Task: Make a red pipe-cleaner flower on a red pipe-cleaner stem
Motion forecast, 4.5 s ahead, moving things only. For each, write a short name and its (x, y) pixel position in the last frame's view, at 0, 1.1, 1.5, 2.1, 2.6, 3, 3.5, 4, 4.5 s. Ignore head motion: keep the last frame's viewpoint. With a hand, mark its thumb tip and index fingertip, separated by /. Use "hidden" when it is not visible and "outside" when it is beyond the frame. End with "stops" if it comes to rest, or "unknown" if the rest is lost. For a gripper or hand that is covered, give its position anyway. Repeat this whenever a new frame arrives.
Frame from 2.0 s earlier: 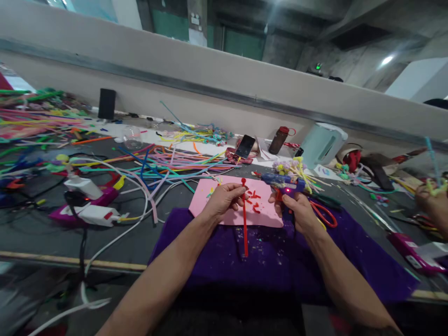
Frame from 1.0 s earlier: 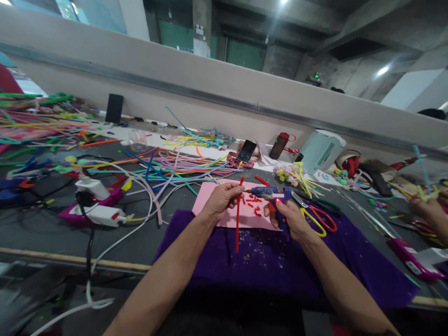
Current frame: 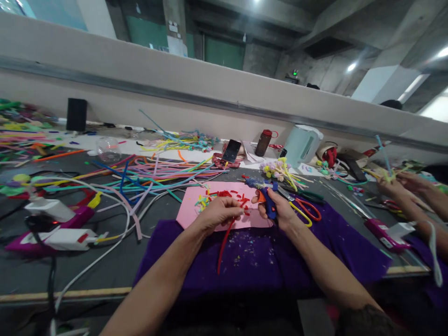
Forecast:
red pipe-cleaner stem: (225, 239) (233, 223) (232, 223) (232, 224) (231, 224) (227, 216) (241, 233) (225, 247) (217, 256)
blue hot glue gun: (266, 192) (266, 191) (267, 191) (267, 192) (267, 192) (266, 193) (259, 192) (238, 188) (248, 191)
left hand: (245, 211)/(242, 214) (236, 195)/(234, 200) (235, 195)/(233, 201) (235, 195)/(233, 201) (235, 195)/(233, 202) (229, 190)/(229, 195) (244, 202)/(248, 211) (244, 204)/(242, 210) (248, 212)/(240, 216)
right hand: (269, 188)/(257, 194) (266, 198)/(256, 205) (266, 198)/(259, 208) (266, 199)/(266, 213) (265, 198)/(261, 211) (267, 196)/(260, 210) (264, 186)/(250, 190) (247, 190)/(235, 195) (247, 190)/(247, 180)

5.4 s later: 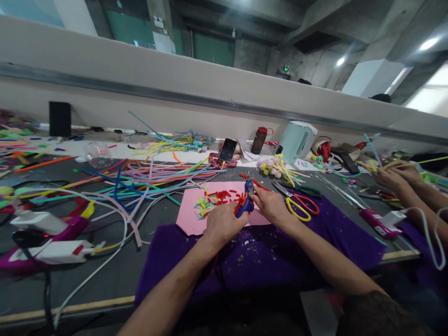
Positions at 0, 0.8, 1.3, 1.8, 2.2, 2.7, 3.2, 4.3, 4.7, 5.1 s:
red pipe-cleaner stem: (216, 259) (216, 257) (215, 258) (229, 244) (223, 254) (224, 252) (226, 236) (229, 238) (226, 240) (226, 235)
blue hot glue gun: (247, 197) (245, 198) (249, 199) (255, 200) (254, 201) (254, 201) (240, 189) (242, 189) (246, 191) (242, 189)
left hand: (244, 212)/(238, 212) (243, 213)/(238, 212) (245, 213)/(239, 209) (250, 215)/(246, 207) (250, 217)/(242, 210) (251, 216)/(244, 208) (235, 194)/(242, 203) (235, 194)/(245, 204) (246, 203)/(245, 212) (242, 198)/(243, 210)
right hand: (252, 197)/(251, 191) (253, 196)/(250, 192) (256, 197)/(252, 189) (260, 197)/(259, 199) (260, 198)/(263, 208) (264, 196)/(263, 203) (272, 185)/(272, 190) (271, 186)/(267, 189) (270, 187)/(269, 192) (276, 182)/(269, 189)

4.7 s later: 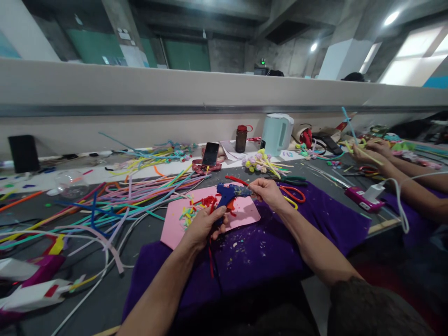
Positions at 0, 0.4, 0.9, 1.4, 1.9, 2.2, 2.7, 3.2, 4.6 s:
left hand: (226, 208)/(228, 217) (221, 204)/(225, 215) (222, 204)/(225, 219) (226, 205)/(230, 218) (226, 205)/(231, 218) (226, 205)/(230, 221) (224, 205)/(231, 218) (219, 202)/(225, 211) (223, 206)/(224, 220)
right hand: (250, 187)/(251, 191) (254, 180)/(250, 189) (249, 190)/(249, 191) (250, 185)/(249, 184) (250, 186)/(248, 185) (250, 186)/(248, 185) (251, 187)/(249, 186) (258, 177)/(257, 177) (251, 189)/(253, 193)

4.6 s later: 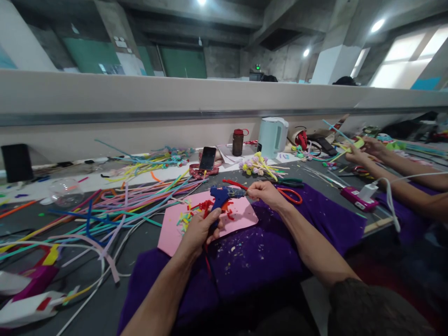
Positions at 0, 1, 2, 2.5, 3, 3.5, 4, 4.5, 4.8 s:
red pipe-cleaner stem: (206, 251) (206, 250) (208, 252) (206, 245) (207, 244) (208, 247) (204, 241) (210, 247) (227, 206)
blue hot glue gun: (220, 199) (219, 197) (228, 202) (222, 199) (223, 196) (224, 198) (218, 197) (219, 194) (237, 193)
left hand: (220, 210)/(222, 224) (217, 207)/(220, 223) (227, 216)/(223, 221) (222, 211)/(219, 216) (220, 208)/(220, 217) (221, 209)/(221, 218) (216, 206)/(217, 215) (219, 207)/(220, 203) (231, 214)/(230, 199)
right hand: (248, 192)/(250, 196) (259, 178)/(263, 184) (245, 198)/(243, 201) (249, 188)/(255, 196) (285, 216)/(289, 222) (314, 318)/(307, 320) (251, 184)/(245, 181) (239, 198)/(234, 200) (230, 202)/(224, 203)

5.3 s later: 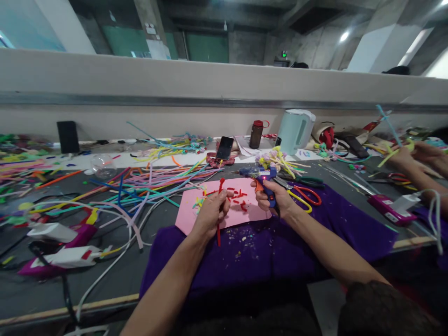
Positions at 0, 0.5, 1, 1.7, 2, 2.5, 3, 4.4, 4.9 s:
red pipe-cleaner stem: (219, 214) (218, 214) (223, 213) (226, 222) (225, 226) (226, 230) stops
blue hot glue gun: (265, 179) (260, 183) (266, 184) (264, 186) (263, 188) (262, 190) (260, 191) stops
left hand: (227, 191)/(233, 196) (223, 193)/(226, 195) (226, 195)/(229, 197) (224, 193)/(227, 196) (226, 195)/(226, 198) (226, 196)/(226, 202) stops
right hand: (264, 183)/(253, 185) (258, 190)/(251, 193) (270, 191)/(256, 197) (268, 195)/(256, 201) (267, 196)/(257, 205) (261, 201)/(259, 208) (259, 202)/(260, 211) (258, 200)/(256, 209) (257, 200)/(260, 211)

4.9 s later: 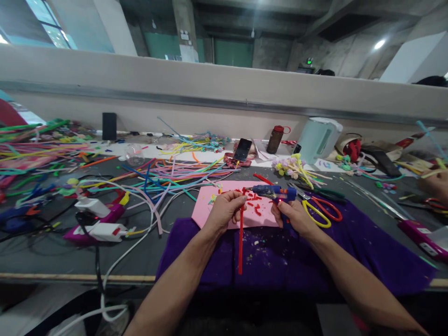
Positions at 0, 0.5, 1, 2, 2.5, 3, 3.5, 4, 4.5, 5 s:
red pipe-cleaner stem: (242, 231) (242, 232) (242, 231) (229, 216) (217, 213) (246, 235) (249, 247) stops
blue hot glue gun: (277, 195) (277, 194) (279, 193) (275, 214) (271, 217) stops
left hand: (248, 196)/(245, 202) (248, 197)/(245, 203) (246, 196)/(244, 201) (233, 186)/(232, 188) (222, 184)/(222, 187) (255, 204)/(253, 212) (256, 213)/(257, 217) stops
right hand: (277, 204)/(278, 215) (277, 203)/(278, 216) (282, 201)/(273, 211) (278, 222)/(278, 207) (282, 224)/(281, 210) (257, 188)/(259, 190) (223, 191)/(222, 192) (224, 191)/(223, 193) (230, 186)/(227, 184) (237, 185)/(233, 182)

